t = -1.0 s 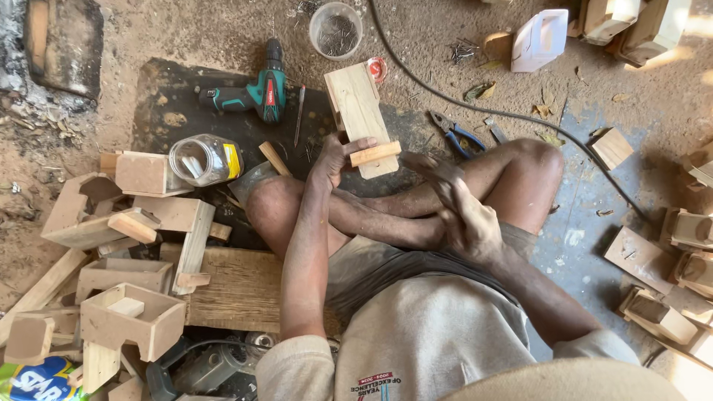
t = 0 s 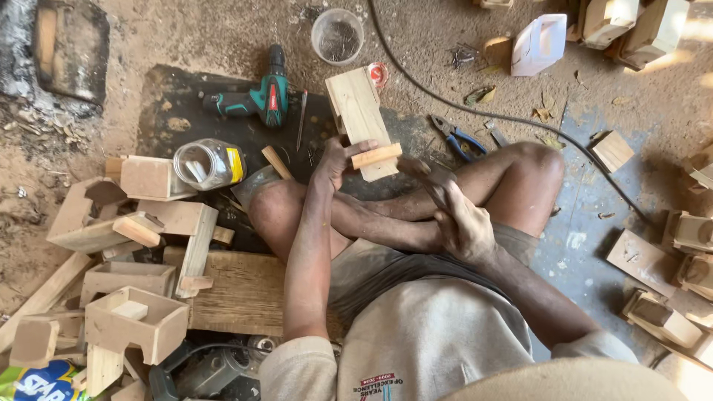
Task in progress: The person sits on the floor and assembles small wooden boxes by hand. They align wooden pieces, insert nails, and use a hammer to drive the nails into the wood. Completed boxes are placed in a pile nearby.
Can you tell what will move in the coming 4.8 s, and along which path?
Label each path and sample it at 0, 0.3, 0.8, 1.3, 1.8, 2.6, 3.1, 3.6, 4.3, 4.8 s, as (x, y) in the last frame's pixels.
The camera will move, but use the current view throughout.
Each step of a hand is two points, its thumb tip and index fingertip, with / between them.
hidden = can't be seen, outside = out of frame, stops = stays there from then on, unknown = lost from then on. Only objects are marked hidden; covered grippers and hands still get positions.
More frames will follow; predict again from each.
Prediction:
wooden box assembly with cross strip: (361, 121) (362, 123) (362, 117) (358, 121) (357, 122) (358, 143) (356, 154) (363, 153) (365, 160) (354, 182)
hammer: (432, 183) (431, 183) (409, 181) (405, 175) (423, 144) (396, 147) (392, 146) (403, 143) (400, 142) (385, 159)
left hand: (373, 144)/(373, 135) (373, 144)/(371, 135) (373, 146)/(369, 133) (370, 145)/(369, 137) (366, 145)/(365, 136) (365, 168)/(358, 142) (364, 179)/(360, 154) (369, 179)/(361, 151) (362, 175)/(341, 155) (426, 90)/(427, 93)
right hand: (439, 201)/(448, 160) (433, 207)/(433, 176) (431, 212)/(422, 173) (430, 214)/(417, 177) (406, 167)/(409, 159) (380, 167)/(384, 159) (378, 164)/(381, 159) (384, 168)/(385, 161) (378, 175)/(383, 154) (363, 192)/(373, 171)

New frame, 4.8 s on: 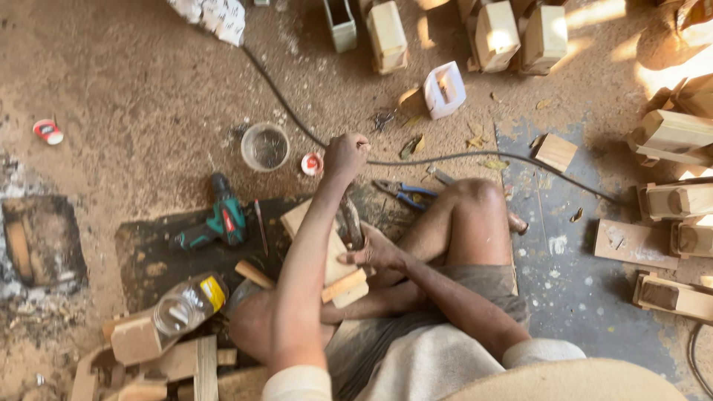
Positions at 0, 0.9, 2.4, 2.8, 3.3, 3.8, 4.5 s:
wooden box assembly with cross strip: (330, 252) (305, 255) (330, 233) (325, 238) (325, 235) (328, 235) (333, 236)
hammer: (351, 219) hidden (355, 203) (352, 206) (351, 204) (353, 204) (389, 239)
left hand: (365, 144)/(367, 145) (381, 133)/(377, 117) (332, 256)/(330, 253) (330, 263)/(331, 259) (339, 258)/(335, 254) (345, 259)/(334, 250) (350, 257)/(339, 250)
right hand: (340, 260)/(345, 233) (334, 285)/(333, 251) (350, 245)/(353, 223) (347, 251)/(348, 222) (348, 246)/(352, 226) (353, 247)/(354, 222) (408, 262)/(394, 222)

